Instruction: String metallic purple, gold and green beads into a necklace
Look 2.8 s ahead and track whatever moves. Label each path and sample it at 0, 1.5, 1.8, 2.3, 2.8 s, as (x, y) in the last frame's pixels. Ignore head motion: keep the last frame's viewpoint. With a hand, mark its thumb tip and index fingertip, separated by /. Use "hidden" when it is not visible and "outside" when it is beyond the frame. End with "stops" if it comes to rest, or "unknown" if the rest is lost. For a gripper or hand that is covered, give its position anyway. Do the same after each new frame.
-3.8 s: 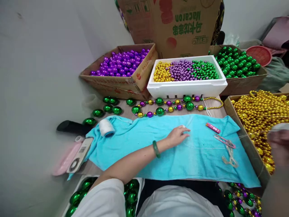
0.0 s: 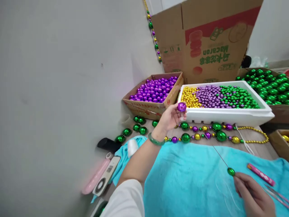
long beading needle: (220, 155) (235, 175) (233, 174) (233, 178) (236, 177)
small green bead: (231, 172) (259, 206) (259, 205) (250, 197) (250, 193)
large purple bead: (182, 107) (209, 153) (208, 152) (217, 161) (224, 160)
thin white thread: (226, 192) (241, 208) (239, 205) (236, 205) (236, 200)
left hand: (178, 103)/(186, 105) (210, 157)/(208, 146) (209, 155)/(207, 144) (224, 172)/(218, 153) (231, 173)/(222, 152)
right hand: (234, 182)/(233, 178) outside/(265, 216) outside/(264, 216) (259, 212)/(255, 206) (257, 202)/(253, 199)

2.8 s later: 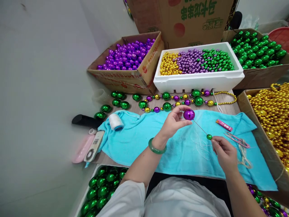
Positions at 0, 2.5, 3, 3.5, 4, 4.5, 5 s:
long beading needle: (201, 129) (202, 118) (204, 119) (201, 119) (201, 114) (197, 118) (198, 118)
small green bead: (210, 137) (213, 130) (215, 131) (212, 130) (212, 128) (211, 130) (212, 131)
large purple bead: (189, 115) (208, 125) (210, 126) (207, 126) (206, 121) (204, 124) (205, 125)
small gold bead: hidden hidden hidden hidden (189, 97) (185, 102) (183, 103)
left hand: (193, 123)/(189, 109) (190, 67)/(191, 66) (179, 72)/(176, 71) (178, 67)/(177, 66) (189, 97)/(191, 94) (185, 104)/(186, 99) (182, 104)/(185, 100)
right hand: (213, 141)/(211, 140) (217, 133)/(215, 135) (218, 133)/(215, 134) (216, 134)/(214, 135) (215, 133)/(213, 132) (215, 135)/(214, 135) (216, 135)/(214, 136)

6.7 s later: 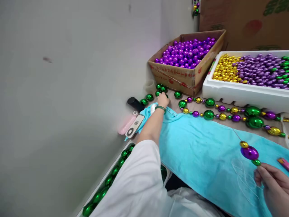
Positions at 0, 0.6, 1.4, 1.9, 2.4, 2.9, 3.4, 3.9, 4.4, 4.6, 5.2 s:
long beading needle: hidden (234, 148) (237, 150) (239, 154) hidden hidden hidden hidden hidden hidden hidden
small green bead: hidden (264, 178) (267, 183) (262, 180) (265, 180) (263, 181) (262, 182) (264, 182) (264, 183) (261, 179) (268, 184)
large purple bead: hidden (248, 163) (248, 164) (248, 165) (250, 165) (251, 168) (251, 169) (252, 168) (252, 170) (250, 166) (251, 166)
small gold bead: hidden (240, 154) (241, 155) (242, 157) (245, 158) (248, 162) (248, 164) (248, 161) (248, 165) (247, 161) (245, 157)
large green bead: (165, 97) (216, 128) (234, 137) (246, 152) (248, 154) (250, 157) (251, 159) (248, 157) (251, 161) (251, 158) (244, 150)
left hand: (171, 100)/(167, 94) (210, 126)/(214, 121) (224, 133)/(226, 127) (242, 156)/(237, 136) (244, 165)/(239, 138) (246, 172)/(243, 141) (247, 172)/(245, 142) (244, 170)/(242, 140) (245, 173)/(246, 143) (248, 175)/(246, 142) (238, 155)/(236, 134)

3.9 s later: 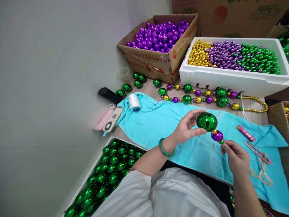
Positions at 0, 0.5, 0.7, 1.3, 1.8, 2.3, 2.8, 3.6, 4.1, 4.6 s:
long beading needle: hidden hidden hidden hidden hidden hidden hidden (200, 120) (215, 111) hidden
large purple bead: (217, 136) (217, 138) (216, 135) (216, 135) (218, 137) (215, 136) (214, 132) (211, 140) stops
small gold bead: (214, 131) (215, 135) (214, 132) (211, 129) (213, 132) (211, 130) (211, 129) hidden hidden (222, 132)
large green bead: (207, 122) (208, 125) (209, 123) (204, 118) (209, 122) (206, 121) (206, 124) (203, 136) stops
thin white thread: (215, 152) (215, 153) (213, 151) (215, 150) (216, 151) (215, 151) (217, 144) (214, 149) (225, 150) (236, 155)
left hand: (206, 134)/(205, 112) (206, 136)/(208, 114) (208, 137)/(208, 113) (202, 124)/(202, 109) (205, 131)/(207, 110) (203, 125)/(205, 109) (200, 116)/(202, 116) (188, 105)/(189, 106) (212, 138)/(214, 125) (196, 126)/(199, 127)
right hand: (222, 144)/(221, 145) (222, 144)/(221, 145) (221, 144)/(221, 144) (225, 146)/(224, 147) (226, 146)/(225, 147) (223, 146)/(224, 141) (222, 137)/(221, 134) (208, 129)/(207, 131) (217, 108)/(219, 108) outside/(284, 117)

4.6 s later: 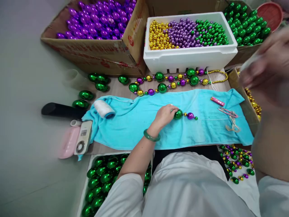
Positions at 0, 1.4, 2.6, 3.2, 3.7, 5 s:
long beading needle: hidden (185, 120) (220, 98) (210, 86) (213, 87) (192, 95)
thin white thread: (210, 119) (178, 124) (204, 104) (198, 107) (184, 107) (197, 107)
left hand: (177, 111)/(180, 111) (162, 98)/(162, 106) (179, 106)/(181, 106) (186, 40)/(185, 41) (188, 36)/(188, 33) (174, 75)/(178, 72)
right hand: (238, 74)/(233, 76) (195, 128)/(196, 129) (226, 98)/(225, 99) (214, 100)/(212, 98) (217, 98)/(215, 97) (207, 110)/(205, 110)

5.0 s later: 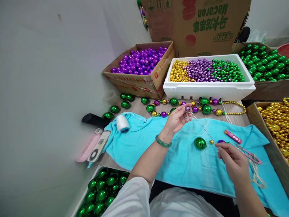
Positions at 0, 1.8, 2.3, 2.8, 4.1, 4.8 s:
long beading needle: (203, 127) hidden (199, 124) hidden (203, 145) (208, 146)
small light purple bead: (188, 109) hidden (206, 137) hidden (218, 159) (217, 156)
large gold bead: hidden hidden hidden (278, 165) (187, 132) (199, 137)
thin white thread: (208, 141) hidden hidden hidden (212, 151) (212, 149)
left hand: (186, 108)/(190, 105) (253, 166)/(257, 161) outside (286, 171)/(272, 151) (187, 132)/(190, 127) (200, 141)/(201, 130)

